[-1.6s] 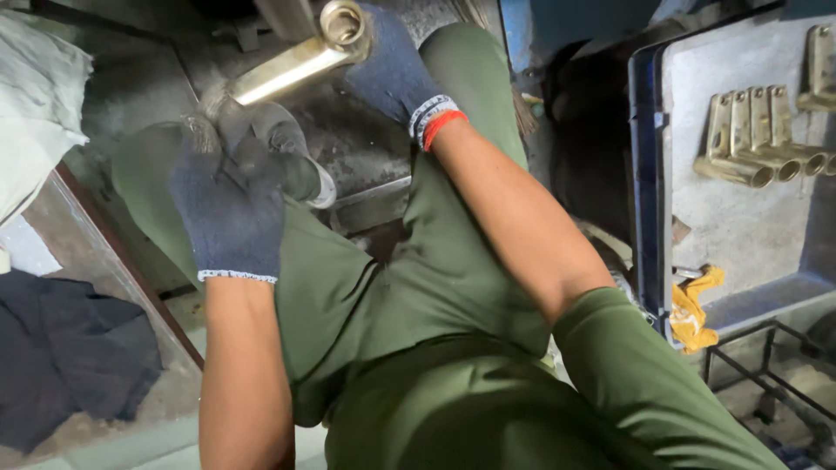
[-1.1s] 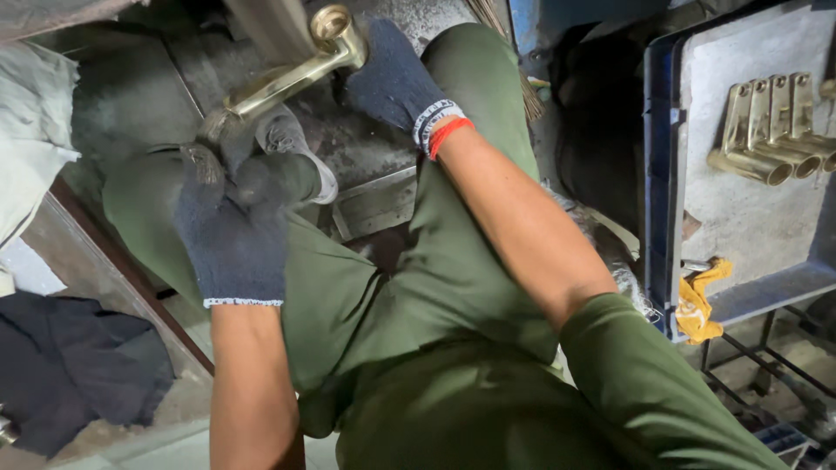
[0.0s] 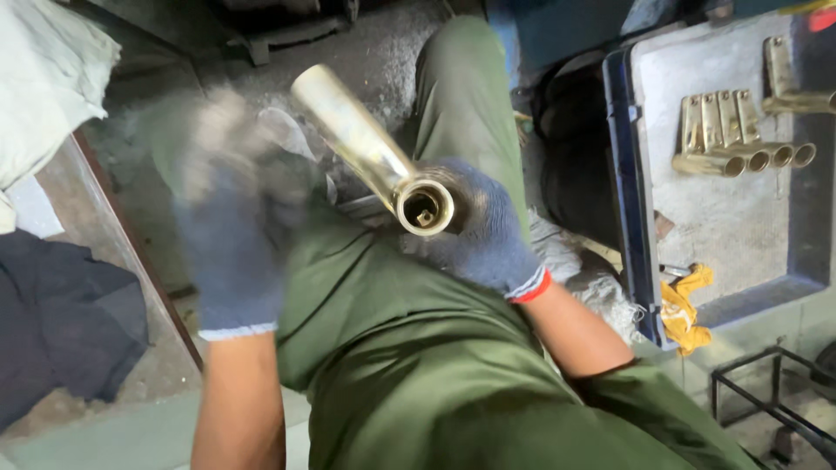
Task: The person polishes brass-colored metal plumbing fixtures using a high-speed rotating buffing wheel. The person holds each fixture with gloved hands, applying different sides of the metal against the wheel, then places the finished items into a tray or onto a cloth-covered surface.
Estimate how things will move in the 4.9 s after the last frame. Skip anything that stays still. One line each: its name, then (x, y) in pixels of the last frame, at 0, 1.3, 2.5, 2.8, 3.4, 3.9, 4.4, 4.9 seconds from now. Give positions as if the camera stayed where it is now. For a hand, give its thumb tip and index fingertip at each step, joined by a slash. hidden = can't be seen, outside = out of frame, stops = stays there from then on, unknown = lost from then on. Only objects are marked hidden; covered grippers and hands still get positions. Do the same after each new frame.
brass faucet body: (385, 170) (309, 62) (321, 42) (309, 53) (347, 231) (320, 79) (315, 44) (295, 40)
left hand: (241, 152)/(255, 116) (345, 77)/(320, 48) (325, 64)/(315, 55) (325, 87)/(302, 73) (357, 229)/(303, 183) (326, 108)/(296, 70) (316, 68)/(306, 55) (311, 85)/(300, 73)
right hand: (403, 243)/(411, 179) (403, 65)/(395, 21) (404, 23)/(391, 7) (399, 23)/(381, 11) (466, 190)/(452, 129) (421, 68)/(409, 38) (398, 17)/(391, 10) (387, 13)/(384, 14)

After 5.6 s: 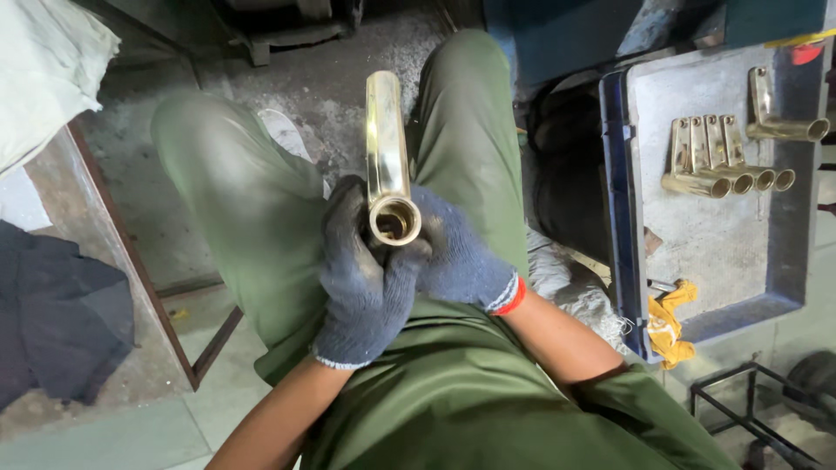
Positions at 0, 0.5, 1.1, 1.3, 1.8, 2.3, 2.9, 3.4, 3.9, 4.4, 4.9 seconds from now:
brass faucet body: (389, 180) (423, 229) (413, 217) (395, 177) (334, 91) (336, 73) (372, 126) (338, 73) (335, 81) (336, 89) (326, 69)
left hand: (431, 242)/(357, 185) (359, 189)/(373, 143) (343, 167)/(351, 123) (285, 109)/(330, 90) (254, 23)/(309, 54) (258, 20)/(310, 45) (328, 107)/(318, 76) (272, 20)/(320, 30) (299, 40)/(327, 34) (294, 62)/(328, 46) (293, 43)/(322, 38)
right hand: (387, 252)/(380, 199) (405, 287)/(389, 261) (406, 293)/(383, 238) (376, 253)/(362, 230) (301, 102)/(295, 89) (306, 81)/(294, 80) (361, 196)/(362, 165) (327, 111)/(330, 99) (340, 129)/(341, 114) (353, 130)/(351, 108) (348, 105)/(340, 86)

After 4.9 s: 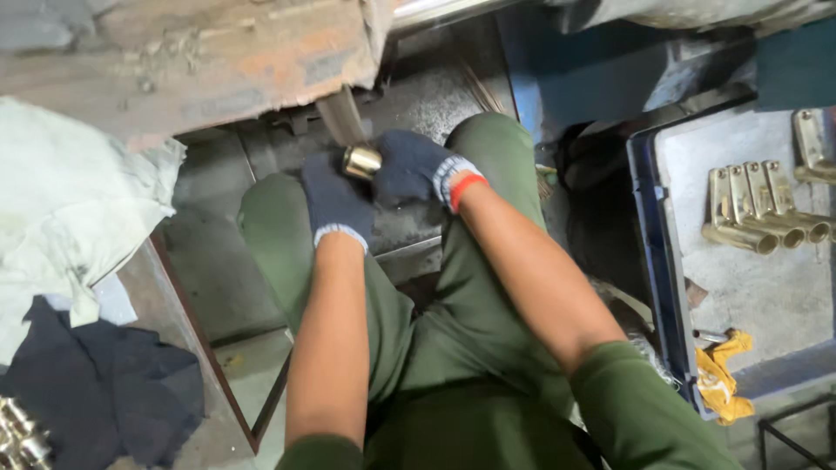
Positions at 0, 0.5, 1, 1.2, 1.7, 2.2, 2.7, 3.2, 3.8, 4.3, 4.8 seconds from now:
brass faucet body: (362, 161) (432, 273) (366, 168) (376, 166) (370, 163) (406, 273) (448, 331) (484, 332) (406, 209) (375, 161) (368, 161)
left hand: (331, 141)/(357, 135) (367, 249)/(359, 252) (306, 145)/(362, 149) (333, 131)/(360, 123) (315, 118)/(350, 103) (260, 291)/(303, 243) (248, 330)/(304, 287) (358, 285)/(417, 238) (292, 153)/(358, 151) (317, 127)/(358, 113) (314, 121)/(359, 116)
right hand: (383, 193)/(374, 173) (430, 321)/(428, 295) (362, 211)/(362, 198) (367, 206)/(368, 192) (363, 200)/(365, 184) (424, 303)/(421, 267) (460, 353)/(457, 310) (477, 347)/(462, 310) (401, 261)/(398, 235) (357, 196)/(360, 175) (361, 198)/(358, 169)

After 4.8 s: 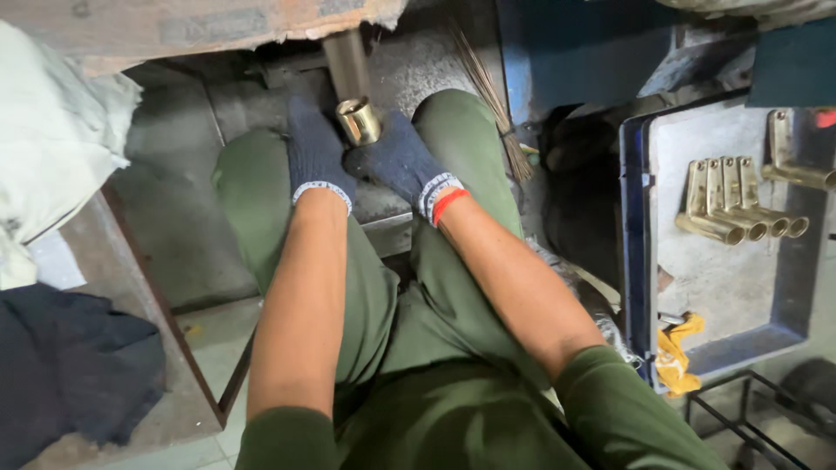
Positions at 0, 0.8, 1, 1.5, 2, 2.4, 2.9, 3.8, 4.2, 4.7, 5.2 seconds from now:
brass faucet body: (358, 120) (423, 302) (426, 295) (448, 301) (481, 290) (459, 294) (422, 248) (488, 253) (466, 280) (435, 315) (419, 266)
left hand: (300, 68)/(350, 69) (223, 342)/(297, 276) (217, 354)/(286, 276) (286, 300)/(365, 279) (404, 217)/(440, 207) (296, 228)/(326, 231) (200, 284)/(292, 234) (469, 417)/(463, 310) (337, 293)/(318, 249) (325, 268)/(292, 247) (193, 298)/(257, 255)
right hand: (349, 161)/(346, 129) (439, 314)/(440, 270) (443, 299)/(443, 262) (445, 314)/(444, 274) (443, 330)/(462, 284) (450, 330)/(451, 282) (430, 256)/(442, 217) (427, 251)/(427, 228) (449, 342)/(444, 268) (429, 368)/(443, 311) (435, 276)/(441, 242)

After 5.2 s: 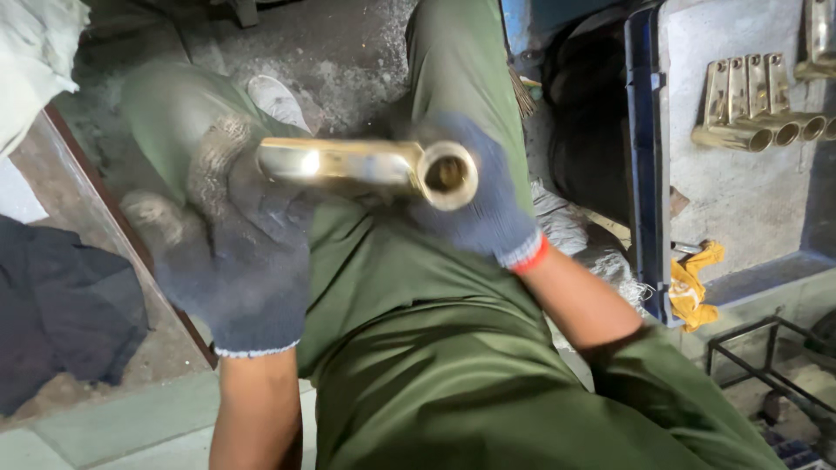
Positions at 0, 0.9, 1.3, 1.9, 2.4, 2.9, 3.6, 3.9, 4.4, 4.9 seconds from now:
brass faucet body: (389, 167) (262, 21) (270, 19) (304, 5) (384, 172) (302, 53) (343, 75) (386, 229) (384, 254) (383, 205)
left hand: (134, 201)/(200, 150) (130, 46)/(219, 18) (128, 51)/(213, 20) (115, 43)/(205, 21) (121, 196)/(206, 124) (224, 21)/(287, 7) (199, 25)/(260, 13) (211, 158)/(268, 127) (223, 164)/(253, 124) (362, 236)/(387, 228)
right hand: (411, 183)/(412, 139) (336, 48)/(334, 45) (357, 80)/(357, 79) (344, 50)/(348, 60) (396, 241)/(388, 165) (293, 47)/(268, 63) (352, 163)/(329, 141) (409, 272)/(396, 221) (412, 286)/(394, 233) (438, 233)/(408, 182)

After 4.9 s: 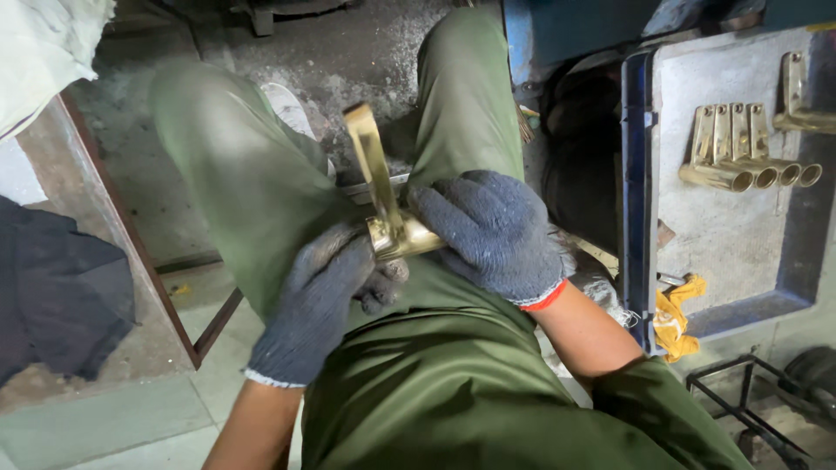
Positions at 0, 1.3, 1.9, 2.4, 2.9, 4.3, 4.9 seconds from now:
brass faucet body: (389, 215) (331, 12) (343, 25) (328, 16) (341, 123) (300, 30) (279, 38)
left hand: (366, 243)/(390, 238) (309, 33)/(319, 37) (296, 41)/(315, 71) (287, 24)/(314, 51) (334, 125)/(327, 98) (264, 38)/(293, 56) (246, 39)/(265, 43)
right hand: (440, 247)/(417, 194) outside/(399, 4) outside/(389, 9) outside/(385, 26) (434, 95)/(415, 95) (367, 19)/(353, 40) (342, 31)/(332, 53)

